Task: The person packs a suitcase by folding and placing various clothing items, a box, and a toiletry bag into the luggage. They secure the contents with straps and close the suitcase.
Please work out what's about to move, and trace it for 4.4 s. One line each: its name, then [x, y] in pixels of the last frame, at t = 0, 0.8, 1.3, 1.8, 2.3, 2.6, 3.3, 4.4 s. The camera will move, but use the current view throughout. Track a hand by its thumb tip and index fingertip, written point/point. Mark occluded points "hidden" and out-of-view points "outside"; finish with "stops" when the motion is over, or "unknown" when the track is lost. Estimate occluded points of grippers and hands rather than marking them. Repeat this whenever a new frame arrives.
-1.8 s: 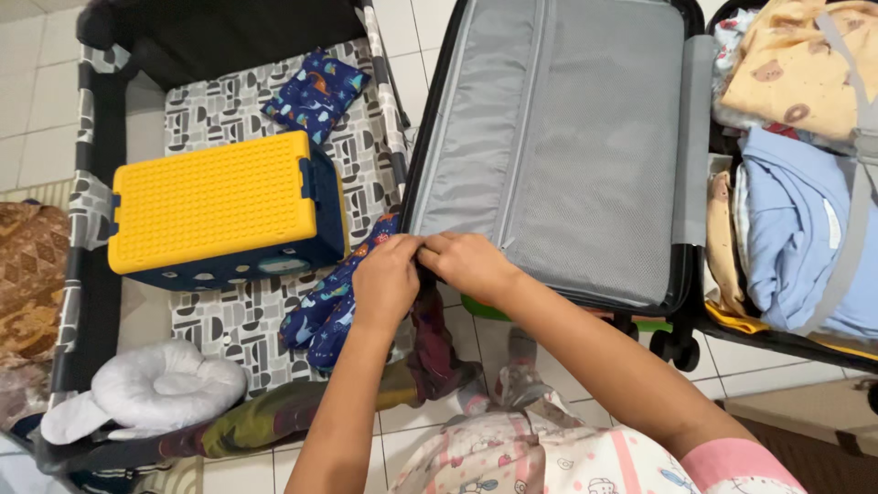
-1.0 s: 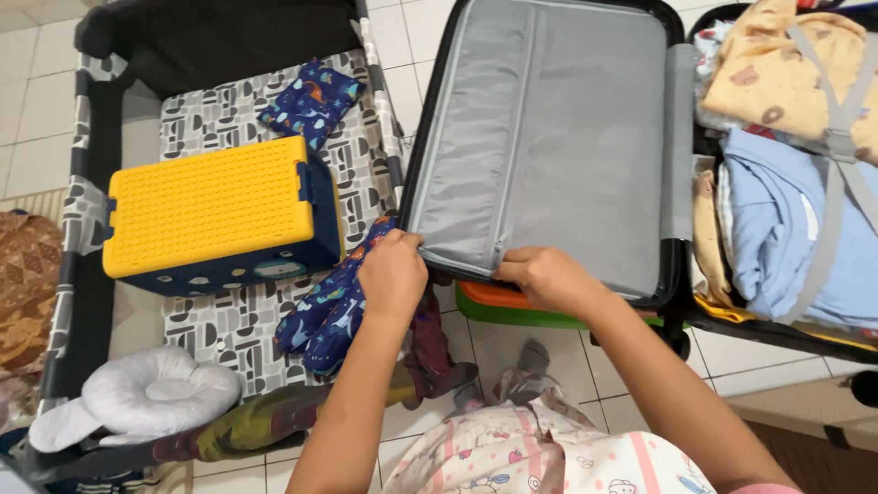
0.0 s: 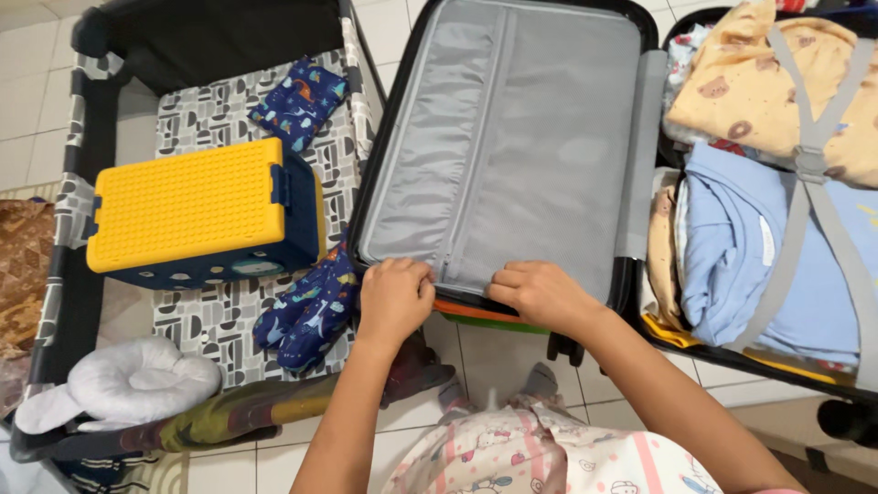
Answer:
black suitcase with grey lining: [638, 172] [639, 176] [647, 173] [636, 174] [643, 182] [625, 175] [622, 182] [568, 168]
left hand: [431, 282]/[430, 279] [533, 305]/[535, 298] [562, 312]/[561, 306] [556, 309]/[551, 307] [627, 351]/[618, 292] [609, 319]/[611, 265] [598, 317]/[608, 269] [464, 259]/[485, 220]
right hand: [507, 302]/[499, 294] [577, 318]/[558, 304] [602, 321]/[589, 313] [615, 325]/[604, 317] [718, 283]/[709, 263] [841, 267]/[868, 233] outside [791, 383]/[759, 386]

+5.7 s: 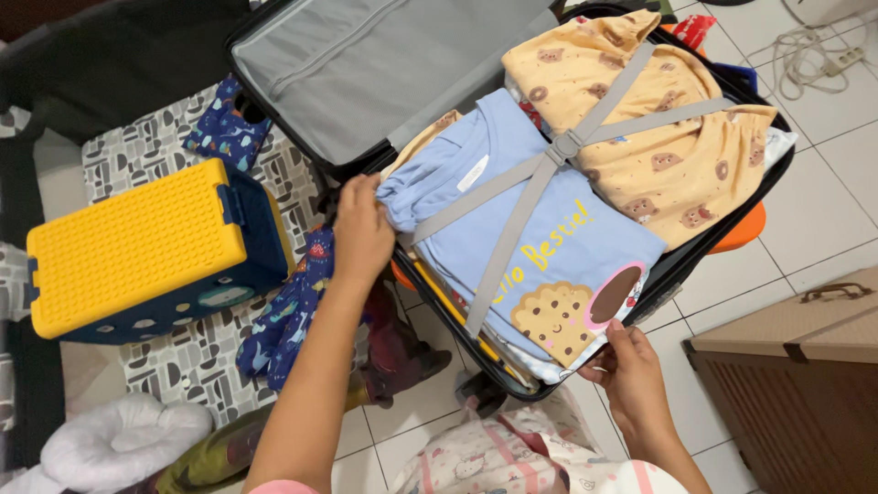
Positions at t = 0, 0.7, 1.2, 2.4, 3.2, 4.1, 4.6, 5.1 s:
black suitcase with grey lining: [487, 137] [501, 137] [518, 129] stops
stack of folded clothes topped by a blue cookie T-shirt: [514, 240] [514, 240] [514, 240] [514, 240] [514, 240] [514, 240] [514, 240] [493, 254]
grey buckle strap: [528, 181] [528, 181] [473, 217] [492, 215] [472, 219] [364, 291] [362, 269] [362, 269]
grey buckle strap: [597, 128] [597, 128] [597, 128] [597, 128] [648, 124] [695, 121] [721, 62] [724, 75]
left hand: [379, 210]/[376, 175] [400, 206]/[399, 169] [539, 189]/[532, 182] [549, 180]/[550, 170] [534, 192]/[534, 182] [316, 280]/[312, 263] [387, 337]/[377, 326] [453, 313]/[404, 323]
right hand: [613, 322]/[603, 338] [578, 354]/[574, 369] [652, 239]/[650, 253] [782, 331]/[752, 396] [591, 179]/[577, 164] [689, 82]/[683, 69] [732, 93]/[751, 58] [592, 319]/[530, 323]

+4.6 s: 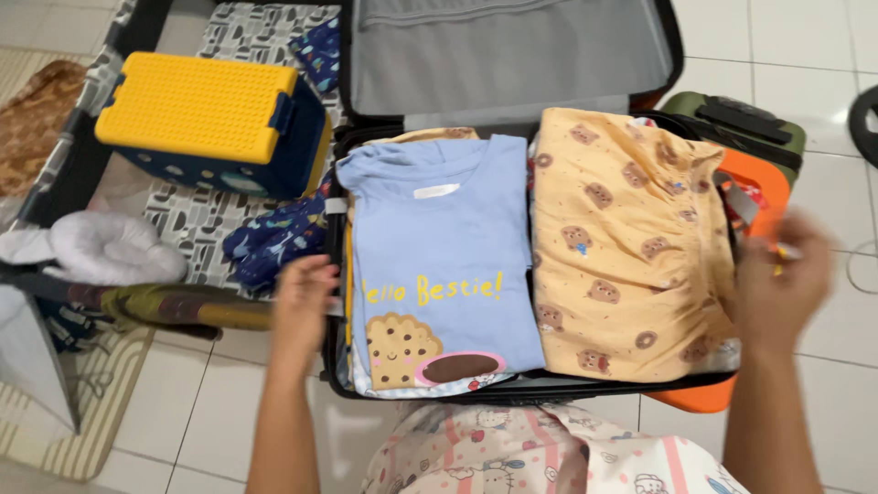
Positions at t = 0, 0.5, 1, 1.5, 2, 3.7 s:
stack of folded clothes topped by a blue cookie T-shirt: [439, 261] [435, 257] [439, 267] [442, 268] [447, 268] [382, 184]
left hand: [322, 277]/[322, 264] [387, 292]/[351, 277] [397, 300]/[360, 297] [396, 300]/[361, 313] [397, 303]/[371, 300] [257, 224]/[312, 214]
right hand: [745, 243]/[779, 219] [499, 369]/[437, 336] [508, 377]/[516, 289] [495, 312]/[496, 326] [501, 301]/[494, 314] unknown

